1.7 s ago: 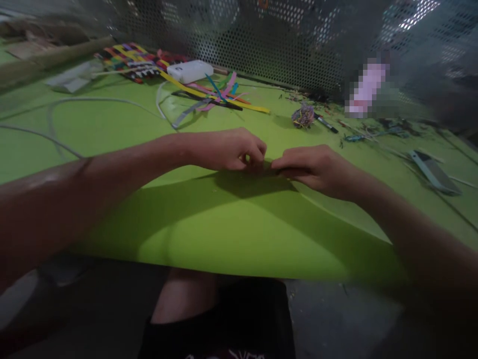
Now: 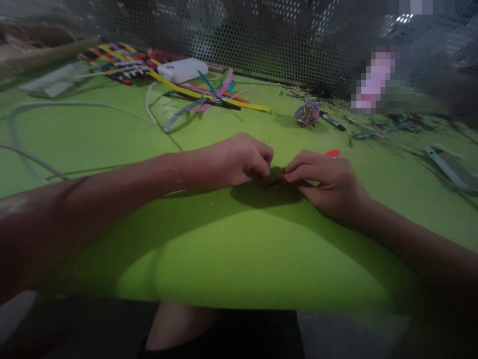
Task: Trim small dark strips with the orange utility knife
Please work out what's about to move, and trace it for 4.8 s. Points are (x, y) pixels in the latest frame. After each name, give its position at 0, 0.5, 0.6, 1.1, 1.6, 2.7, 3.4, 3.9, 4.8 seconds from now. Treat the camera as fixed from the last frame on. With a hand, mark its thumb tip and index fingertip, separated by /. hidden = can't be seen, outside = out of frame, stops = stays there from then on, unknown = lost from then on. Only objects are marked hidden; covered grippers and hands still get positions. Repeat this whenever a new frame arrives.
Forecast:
orange utility knife: (330, 155) (329, 156) (329, 157) (334, 164) (335, 161) (346, 164) (317, 179) (310, 176) (308, 175)
small dark strip: (273, 177) (271, 178) (270, 177) (267, 178) (258, 168) (274, 175) (266, 179) hidden hidden
left hand: (271, 179)/(265, 188) (270, 177)/(262, 189) (270, 178)/(261, 189) (269, 176)/(260, 186) (256, 164)/(259, 170) (262, 178)/(264, 191) (265, 180)/(266, 184) (253, 184)/(235, 181) (263, 311)/(301, 331)
right hand: (288, 177)/(285, 191) (287, 175)/(284, 192) (285, 176)/(285, 193) (284, 179)/(286, 198) (281, 181)/(283, 196) (292, 179)/(285, 195) (289, 178)/(286, 189) (287, 178)/(281, 183) (282, 179)/(279, 181)

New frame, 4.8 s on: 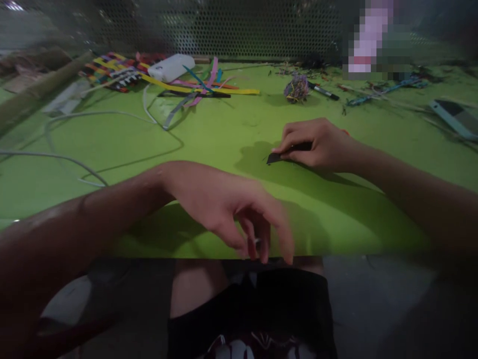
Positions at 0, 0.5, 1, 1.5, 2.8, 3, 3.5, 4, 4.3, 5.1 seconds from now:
orange utility knife: (300, 148) (301, 148) (322, 127) (317, 127) (335, 148) stops
small dark strip: hidden hidden (267, 150) (272, 162) (244, 113) (245, 118) (248, 121) (252, 124) stops
left hand: (261, 252)/(291, 262) (233, 270)/(300, 280) (263, 156)/(264, 154) (271, 163)/(269, 165) (251, 113)/(239, 131) (248, 117)/(238, 132) (244, 122)/(240, 136) (251, 124)/(242, 139) stops
right hand: (276, 155)/(275, 158) (278, 155)/(276, 161) (295, 132)/(295, 137) (294, 132)/(292, 135) (272, 163)/(266, 169) stops

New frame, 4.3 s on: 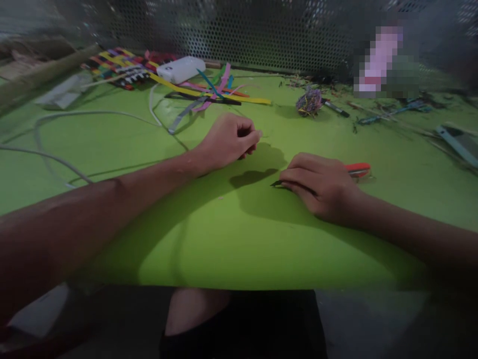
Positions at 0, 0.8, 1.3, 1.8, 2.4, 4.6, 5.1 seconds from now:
small dark strip: (263, 136) (262, 136) (263, 136) (278, 179) (279, 177) (268, 143) (268, 147)
left hand: (262, 135)/(251, 149) (263, 137)/(251, 151) (261, 137)/(251, 151) (277, 180)/(269, 183) (272, 179)/(263, 185) (266, 144)/(261, 153) (268, 150)/(261, 156)

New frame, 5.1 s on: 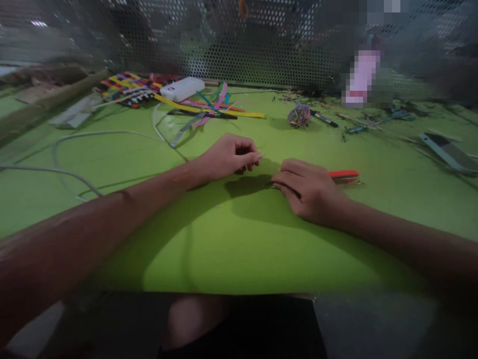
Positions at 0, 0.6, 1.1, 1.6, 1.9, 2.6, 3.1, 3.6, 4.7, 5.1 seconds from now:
orange utility knife: (338, 177) (340, 176) (340, 175) (341, 176) (339, 176) (337, 186) stops
small dark strip: (262, 157) (268, 183) (270, 185) (261, 184) (259, 184) (253, 165) (252, 166) (255, 172) (257, 167) (257, 167)
left hand: (262, 159)/(255, 166) (260, 187)/(269, 187) (263, 188)/(267, 187) (255, 187)/(259, 185) (253, 188)/(255, 185) (248, 167)/(251, 164) (250, 168)/(251, 165) (250, 177)/(255, 173) (251, 169)/(254, 167) (252, 168)/(255, 168)

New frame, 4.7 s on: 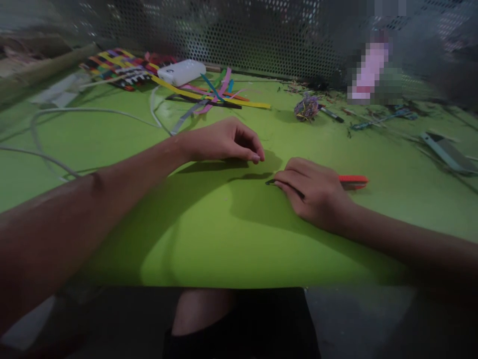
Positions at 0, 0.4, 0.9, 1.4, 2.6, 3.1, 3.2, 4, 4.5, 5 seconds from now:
orange utility knife: (347, 182) (345, 182) (355, 181) (367, 177) (357, 178) (360, 178) (360, 178) (354, 178) stops
small dark strip: (263, 161) (263, 161) (263, 160) (264, 145) (263, 153) (263, 154) stops
left hand: (257, 163)/(260, 160) (258, 162)/(261, 161) (259, 162)/(263, 160) (264, 145)/(260, 144) (261, 155)/(261, 155) (261, 157)/(260, 157) stops
right hand: (278, 180)/(274, 186) (276, 181)/(273, 185) (285, 171)/(280, 177) (297, 160)/(297, 165) (290, 166)/(290, 175) stops

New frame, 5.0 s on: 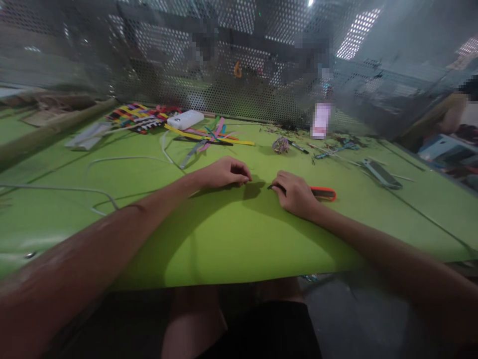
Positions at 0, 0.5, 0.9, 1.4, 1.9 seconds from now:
small dark strip: (251, 181) (258, 182) (264, 185) (264, 185) (258, 185)
left hand: (249, 183)/(249, 183) (251, 183)/(255, 181) (262, 188)/(264, 185) (257, 187)/(260, 186) (255, 187)/(255, 188)
right hand: (274, 186)/(273, 191) (274, 183)/(273, 188) (271, 185)/(268, 189) (270, 185)/(267, 188) (277, 176)/(276, 181)

